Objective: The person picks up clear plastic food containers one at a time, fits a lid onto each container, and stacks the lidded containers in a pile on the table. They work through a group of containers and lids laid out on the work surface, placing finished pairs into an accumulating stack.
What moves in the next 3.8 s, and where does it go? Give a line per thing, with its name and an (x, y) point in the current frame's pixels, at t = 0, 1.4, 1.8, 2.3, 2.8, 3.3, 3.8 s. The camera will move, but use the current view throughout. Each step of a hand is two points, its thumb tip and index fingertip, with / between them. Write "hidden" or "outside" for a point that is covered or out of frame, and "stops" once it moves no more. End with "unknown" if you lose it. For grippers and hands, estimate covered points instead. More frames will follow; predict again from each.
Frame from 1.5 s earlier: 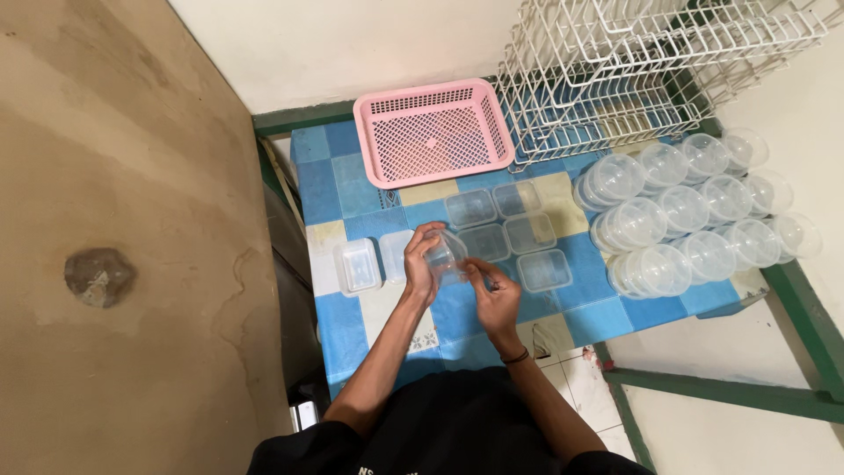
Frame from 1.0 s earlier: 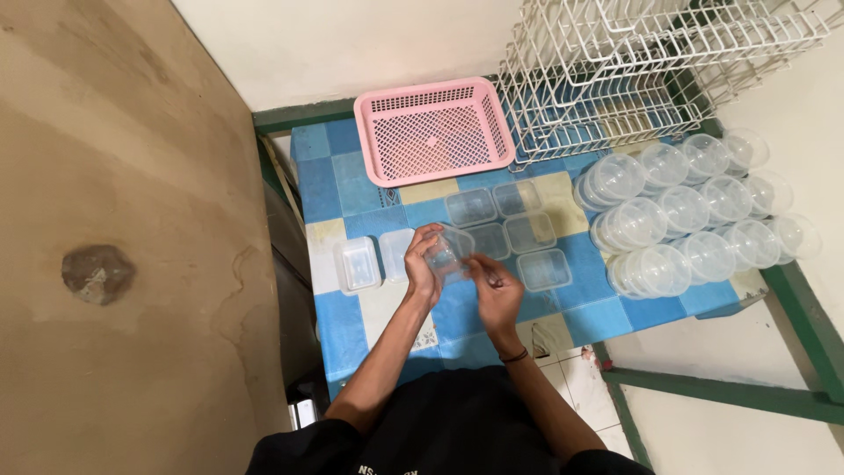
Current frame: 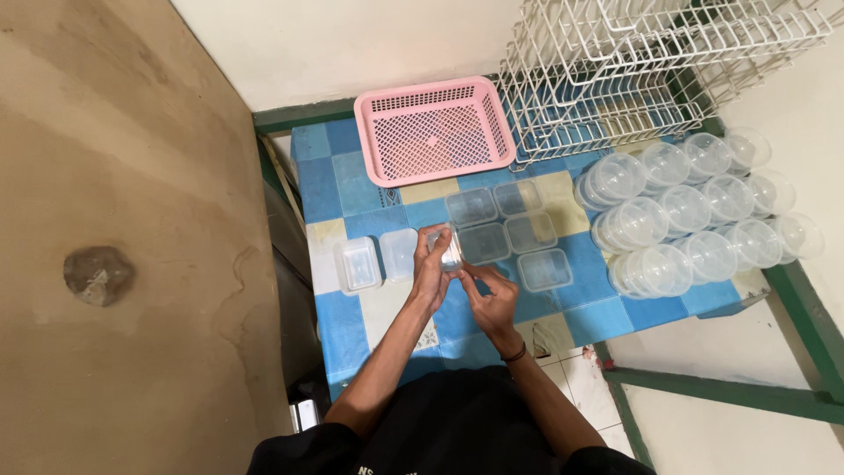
clear rectangular plastic lid: (448, 245) (451, 243) (449, 245) (448, 246) (447, 246) (463, 243) (481, 243)
left hand: (444, 229)/(446, 226) (441, 231)/(432, 217) (440, 232)/(434, 221) (421, 223)/(443, 231) (422, 222)/(454, 232) (425, 225)/(449, 230) (428, 230)/(456, 232)
right hand: (461, 272)/(464, 262) (471, 263)/(470, 250) (480, 260)/(480, 249) (462, 273)/(463, 261) (467, 277)/(465, 266) (485, 270)/(482, 264) (500, 266)/(497, 260)

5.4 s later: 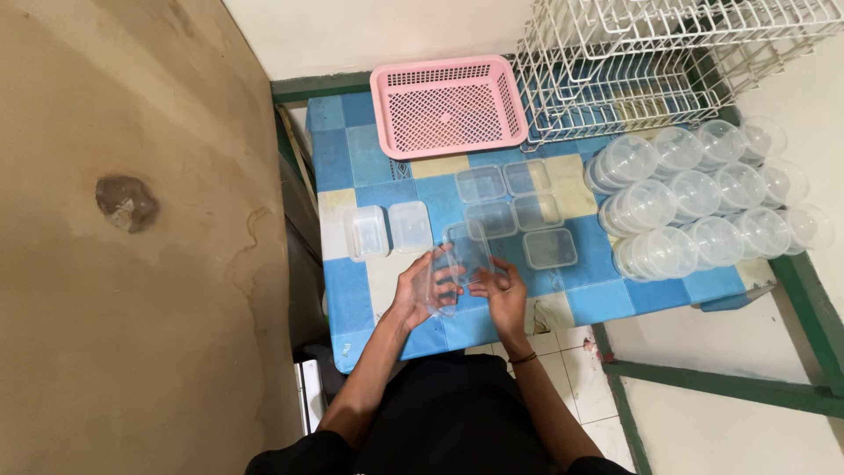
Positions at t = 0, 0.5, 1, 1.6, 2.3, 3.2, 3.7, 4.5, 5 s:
clear rectangular plastic container: (437, 281) (414, 266) (367, 238) (363, 231) (362, 229) (365, 221) stops
clear rectangular plastic lid: (470, 251) (454, 238) (419, 225) (408, 221) stops
left hand: (426, 250)/(452, 245) (397, 236)/(420, 229) (336, 215)/(361, 204) (331, 208)/(357, 197) (331, 204)/(357, 193) (358, 201)/(361, 190) (351, 211)/(354, 198) (338, 217)/(339, 205) (390, 244)/(353, 211)
right hand: (482, 269)/(489, 257) (474, 256)/(475, 252) (441, 240)/(445, 238) (430, 233)/(436, 234) (426, 231)/(440, 226) (388, 233)/(390, 219) (384, 234)/(388, 218) (377, 232)/(381, 216) (398, 248)/(407, 217)

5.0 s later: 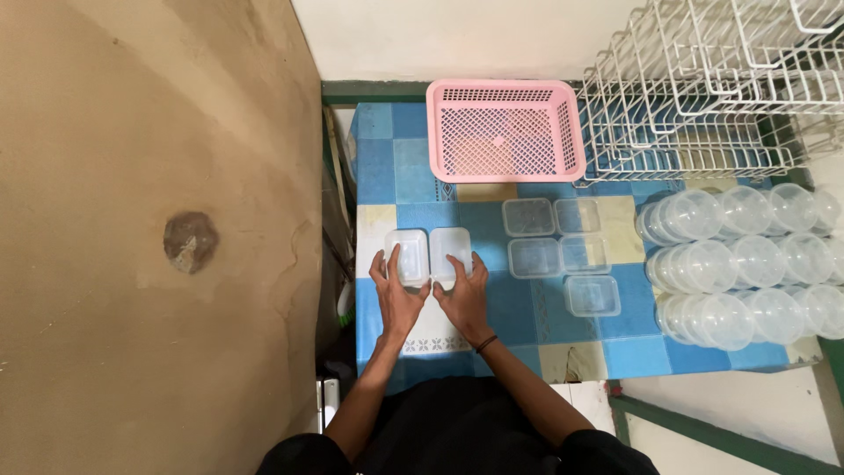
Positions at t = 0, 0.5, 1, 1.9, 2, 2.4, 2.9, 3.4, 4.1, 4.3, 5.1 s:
clear rectangular plastic lid: (450, 253) (450, 252) (450, 255) (451, 272) stops
clear rectangular plastic container: (534, 257) (534, 257) (534, 257) (526, 265) (525, 266) (516, 282) (495, 299) (495, 293) (499, 277) (500, 274) (489, 267)
clear rectangular plastic lid: (534, 257) (534, 257) (534, 257) (526, 264) (525, 265) (517, 281) (498, 297) (499, 291) (503, 275) (504, 271) (495, 261)
left hand: (429, 283)/(397, 244) (427, 282)/(396, 245) (428, 281)/(414, 258) (430, 292)/(414, 269) (429, 296)/(410, 272) (465, 312)/(465, 296) (490, 295)/(495, 274) (473, 276)/(498, 266) (482, 249)/(506, 249) (489, 249)/(513, 251) (480, 242)/(490, 233)
right hand: (435, 286)/(450, 256) (438, 286)/(449, 256) (438, 290)/(448, 257) (511, 298)/(513, 286) (512, 297)/(513, 286) (502, 312)/(507, 303) (519, 332)/(521, 317) (508, 341)/(519, 328) (515, 321)/(520, 312) (541, 302)/(537, 298) (522, 301)/(530, 294)

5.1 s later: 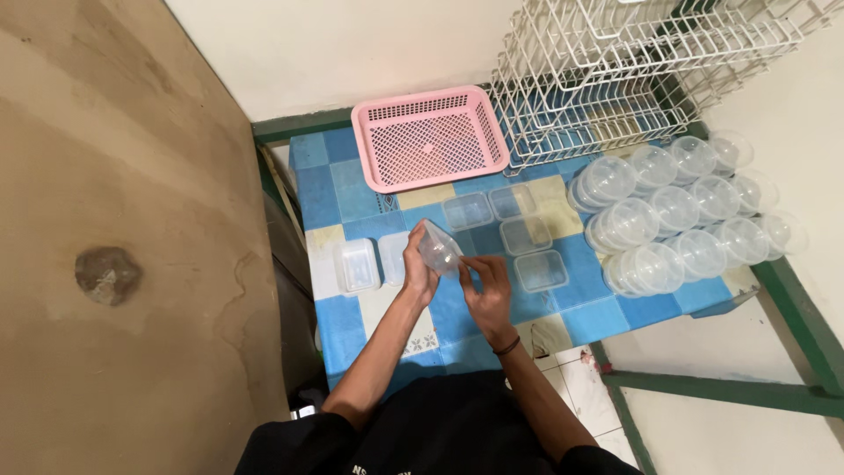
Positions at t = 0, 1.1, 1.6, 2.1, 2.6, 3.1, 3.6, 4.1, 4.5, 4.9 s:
clear rectangular plastic container: (439, 251) (443, 255) (448, 249) (443, 250) (452, 257) (455, 257) (443, 245) (440, 244) (429, 245) (428, 249)
clear rectangular plastic lid: (443, 244) (448, 250) (452, 245) (447, 246) (460, 250) (466, 249) (448, 239) (448, 239) (436, 241) (435, 242)
left hand: (418, 226)/(429, 217) (428, 228)/(437, 218) (419, 226)/(459, 229) (424, 228)/(441, 219) (430, 236)/(445, 234) (435, 235)/(452, 227) (422, 224)/(426, 218) (413, 225)/(419, 209) (401, 227)/(429, 222) (399, 224)/(434, 223)
right hand: (461, 267)/(465, 258) (463, 264)/(464, 255) (471, 264)/(472, 249) (469, 264)/(466, 253) (484, 258)/(479, 251) (489, 253)/(485, 248) (458, 270)/(459, 261) (475, 258)/(467, 258) (452, 274)/(455, 256) (458, 271)/(457, 260)

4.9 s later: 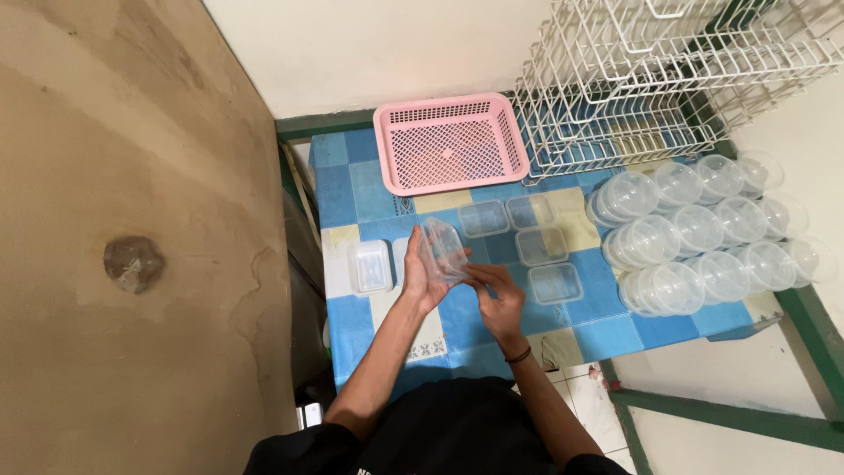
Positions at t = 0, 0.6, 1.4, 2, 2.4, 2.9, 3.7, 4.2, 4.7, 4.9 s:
clear rectangular plastic container: (440, 255) (441, 256) (448, 265) (440, 274) (416, 268) (375, 264) (366, 256) (361, 255) (366, 257) (372, 259)
clear rectangular plastic lid: (447, 248) (453, 248) (489, 244) (482, 255) (455, 242) (426, 256) (416, 255) stops
left hand: (413, 229)/(447, 229) (413, 230)/(449, 231) (423, 235)/(454, 239) (421, 240)/(463, 246) (388, 241)/(432, 237) (341, 247)/(381, 228) (332, 242)/(372, 225) (324, 243)/(364, 223) (327, 243)/(357, 230) (336, 239)/(370, 232)
right hand: (470, 279)/(469, 268) (475, 282)/(474, 273) (514, 267)/(510, 263) (510, 242)/(511, 229) (460, 266)/(473, 239) (437, 273)/(442, 251) (426, 263)/(437, 248) (405, 285)/(410, 247) (411, 270)/(422, 235) (401, 261)/(403, 246)

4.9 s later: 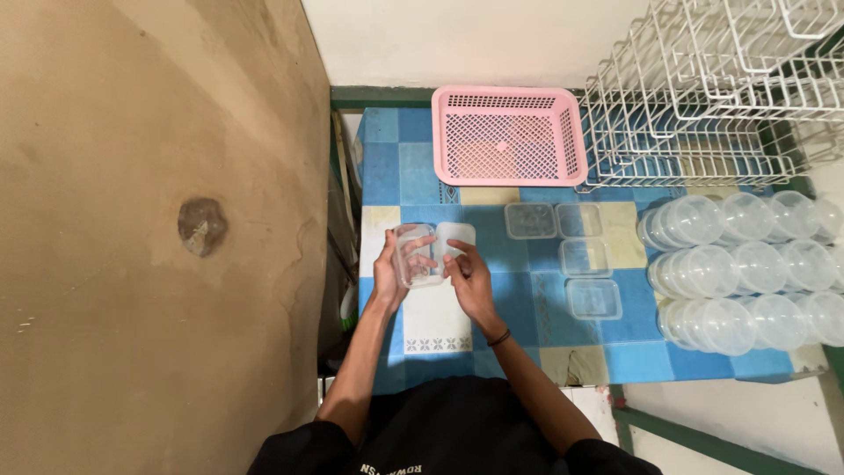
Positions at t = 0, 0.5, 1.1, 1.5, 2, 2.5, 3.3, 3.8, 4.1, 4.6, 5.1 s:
clear rectangular plastic container: (418, 255) (416, 251) (410, 254) (405, 249) (408, 241) (410, 239) (408, 248) stops
clear plastic container with lid: (531, 220) (531, 220) (531, 220) (531, 220) (531, 220) (531, 220) (531, 220) (531, 220) (528, 226) (509, 235) (494, 245)
left hand: (385, 227)/(418, 225) (401, 237)/(402, 229) (387, 247)/(383, 235) (429, 289)/(403, 252) (420, 274)/(403, 239) (419, 269)/(402, 233) (427, 285)/(419, 264) (511, 266)/(512, 260) (529, 236)/(501, 240) (511, 236)/(499, 236) (484, 227)/(481, 224)
right hand: (445, 260)/(448, 244) (431, 266)/(446, 234) (424, 264)/(433, 234) (446, 273)/(458, 241) (444, 271)/(453, 240) (443, 269)/(454, 239) (509, 272)/(524, 256) (512, 283)/(524, 265) (515, 293)/(523, 272) (516, 298)/(521, 283) (504, 289)/(513, 271)

